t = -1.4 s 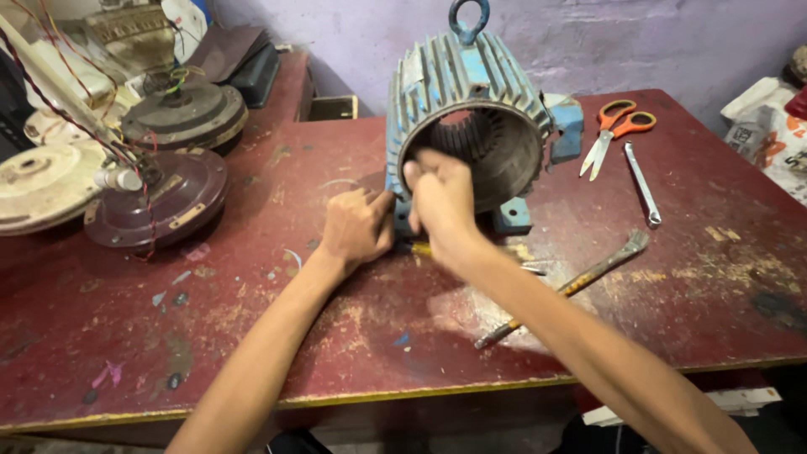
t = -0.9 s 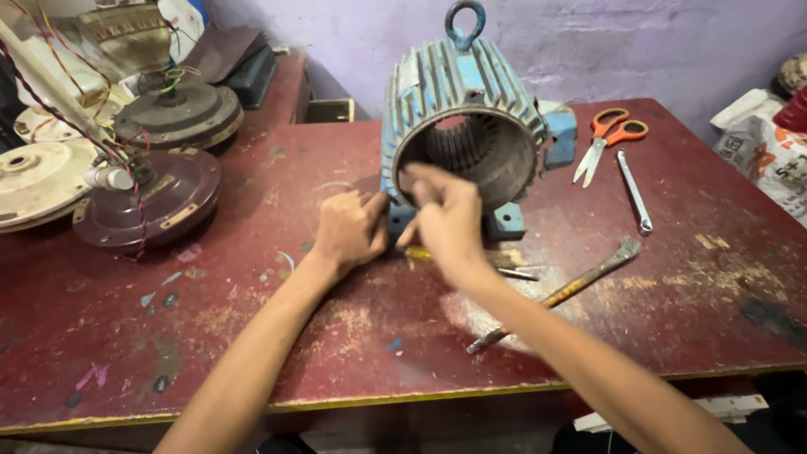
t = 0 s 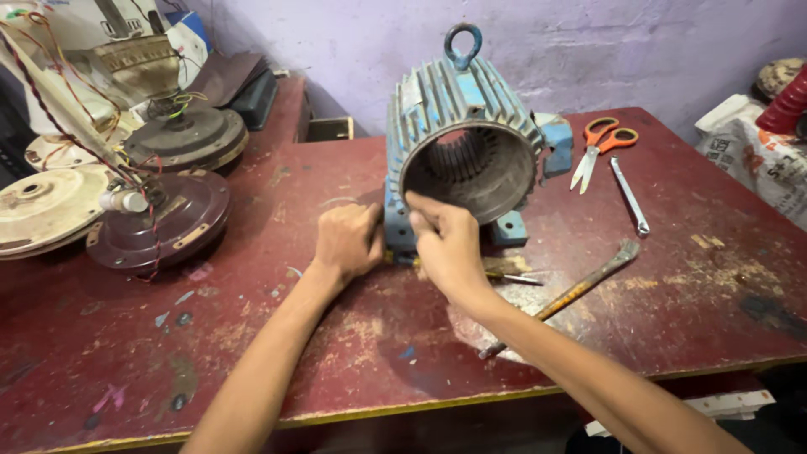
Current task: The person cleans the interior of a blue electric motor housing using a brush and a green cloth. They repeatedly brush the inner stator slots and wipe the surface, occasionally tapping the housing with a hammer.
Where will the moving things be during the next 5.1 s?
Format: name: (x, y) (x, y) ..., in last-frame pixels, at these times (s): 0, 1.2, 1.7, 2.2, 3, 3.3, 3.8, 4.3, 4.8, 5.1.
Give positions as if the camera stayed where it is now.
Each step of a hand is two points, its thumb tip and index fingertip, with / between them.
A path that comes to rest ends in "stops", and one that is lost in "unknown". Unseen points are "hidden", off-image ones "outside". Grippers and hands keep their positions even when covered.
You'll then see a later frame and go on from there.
small green abrasive cloth strip: (426, 219) hidden (422, 201) hidden hidden hidden hidden hidden hidden hidden
right hand: (412, 205)/(405, 188) (428, 221)/(411, 202) (409, 198)/(400, 193) (410, 182)/(397, 176) (489, 232)/(469, 209) (474, 232)/(474, 222) (484, 244)/(498, 230) (501, 238)/(511, 228) (492, 238)/(499, 232) (475, 222)/(483, 214)

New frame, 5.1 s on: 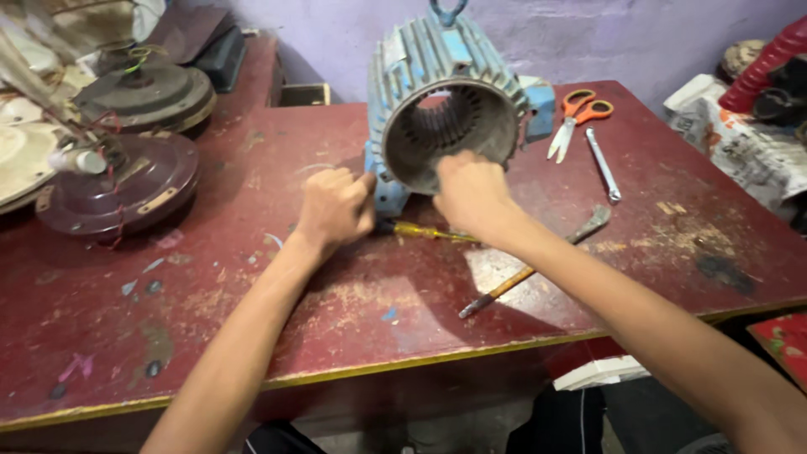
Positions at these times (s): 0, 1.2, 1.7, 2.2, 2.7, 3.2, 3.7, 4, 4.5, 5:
small green abrasive cloth strip: hidden (429, 160) (434, 193) (404, 172) (432, 164) (461, 156) (490, 148) (494, 147) (495, 152) hidden
left hand: (367, 198)/(366, 189) (361, 198)/(358, 193) (396, 201)/(409, 216) (398, 154)/(409, 168) (470, 146)/(472, 136) (479, 163)/(476, 162) (475, 162)/(484, 156) (483, 161)/(488, 158) (483, 163)/(484, 163) (475, 165)/(477, 164)
right hand: (457, 190)/(465, 181) (441, 167)/(418, 157) (468, 217)/(456, 206) (449, 279)/(445, 254) (469, 262)/(470, 252) (469, 250)/(479, 250) (467, 249)/(477, 250) stops

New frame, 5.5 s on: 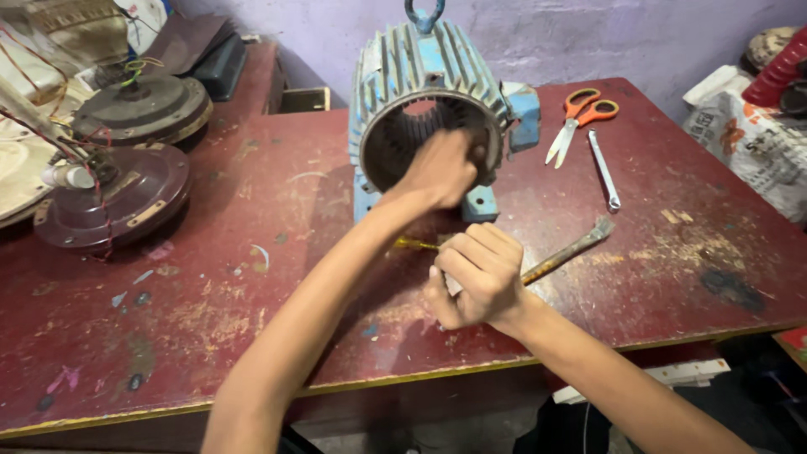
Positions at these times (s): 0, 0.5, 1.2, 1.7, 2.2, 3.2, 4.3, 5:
left hand: (470, 163)/(478, 161) (480, 153)/(483, 156) (482, 133)/(489, 139) (481, 126)/(487, 132) (479, 117)/(485, 133) (464, 101)/(474, 118) (463, 98)/(486, 116) (449, 94)/(466, 107)

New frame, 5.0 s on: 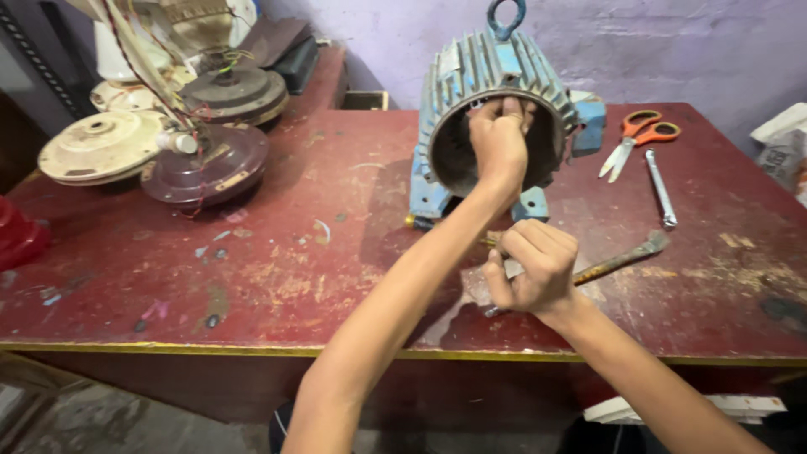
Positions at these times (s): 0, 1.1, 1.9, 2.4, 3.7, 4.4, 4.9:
small green abrasive cloth strip: hidden hidden hidden (512, 197) (443, 250) stops
long yellow-handled paintbrush: (583, 276) (583, 276) (583, 276) (583, 276) (556, 281) (449, 231) (463, 205)
left hand: (514, 95)/(530, 108) (547, 133)/(552, 142) (525, 191)/(539, 181) (503, 188)/(492, 215) (439, 162)/(384, 94) (434, 158)/(413, 103) (432, 158)/(412, 103)
right hand: (494, 250)/(506, 250) (485, 252)/(500, 252) (492, 248)/(504, 249) (523, 203)/(537, 184) (593, 284)/(577, 265) (491, 228)/(475, 202) (494, 189)/(474, 170)

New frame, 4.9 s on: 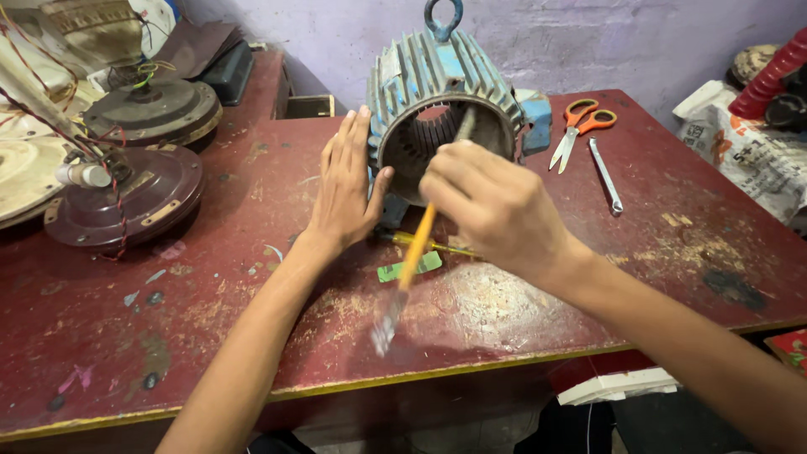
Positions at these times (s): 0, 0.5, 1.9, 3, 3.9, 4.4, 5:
long yellow-handled paintbrush: (426, 227) (517, 169) (490, 186) (493, 177) (519, 179) (508, 183) (497, 175)
left hand: (388, 168)/(360, 112) (386, 167)/(357, 112) (359, 141)/(348, 104) (353, 135)/(346, 104) (361, 139)/(355, 107) stops
right hand: (456, 199)/(433, 182) (502, 188)/(491, 179) (453, 165)/(470, 168) (453, 166)/(469, 158) (479, 179)/(489, 179) (446, 152)/(458, 157) (455, 143)/(467, 149)

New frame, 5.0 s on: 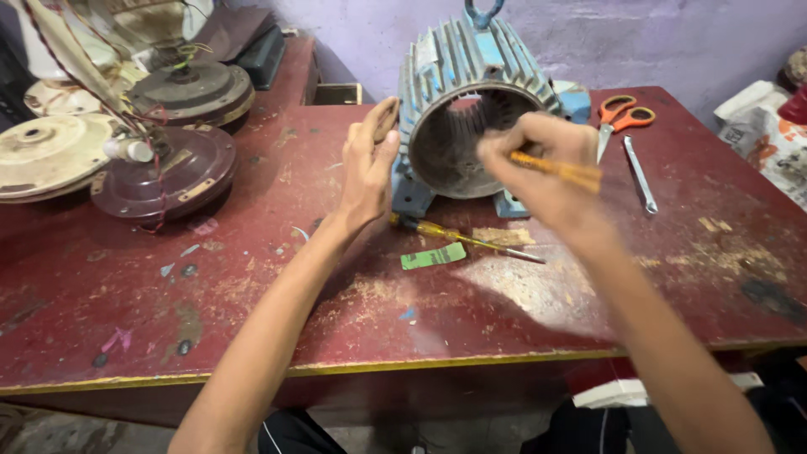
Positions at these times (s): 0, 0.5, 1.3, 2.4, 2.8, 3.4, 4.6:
small green abrasive cloth strip: (432, 257) (432, 257) (432, 257) (432, 257) (432, 257) (432, 257) (452, 245)
long yellow-handled paintbrush: (542, 164) (571, 188) (594, 175) (570, 127) (580, 145) (560, 217) (566, 231)
left hand: (396, 131)/(390, 99) (402, 140)/(397, 103) (402, 139)/(394, 103) (405, 143)/(394, 102) (406, 142)/(394, 99) (372, 131)/(373, 152) (428, 163)/(398, 101)
right hand: (492, 135)/(504, 141) (498, 146)/(514, 149) (525, 157)/(532, 158) (524, 152)/(528, 151) (525, 159)/(531, 157) (477, 220)/(501, 203) (464, 246)/(462, 237)

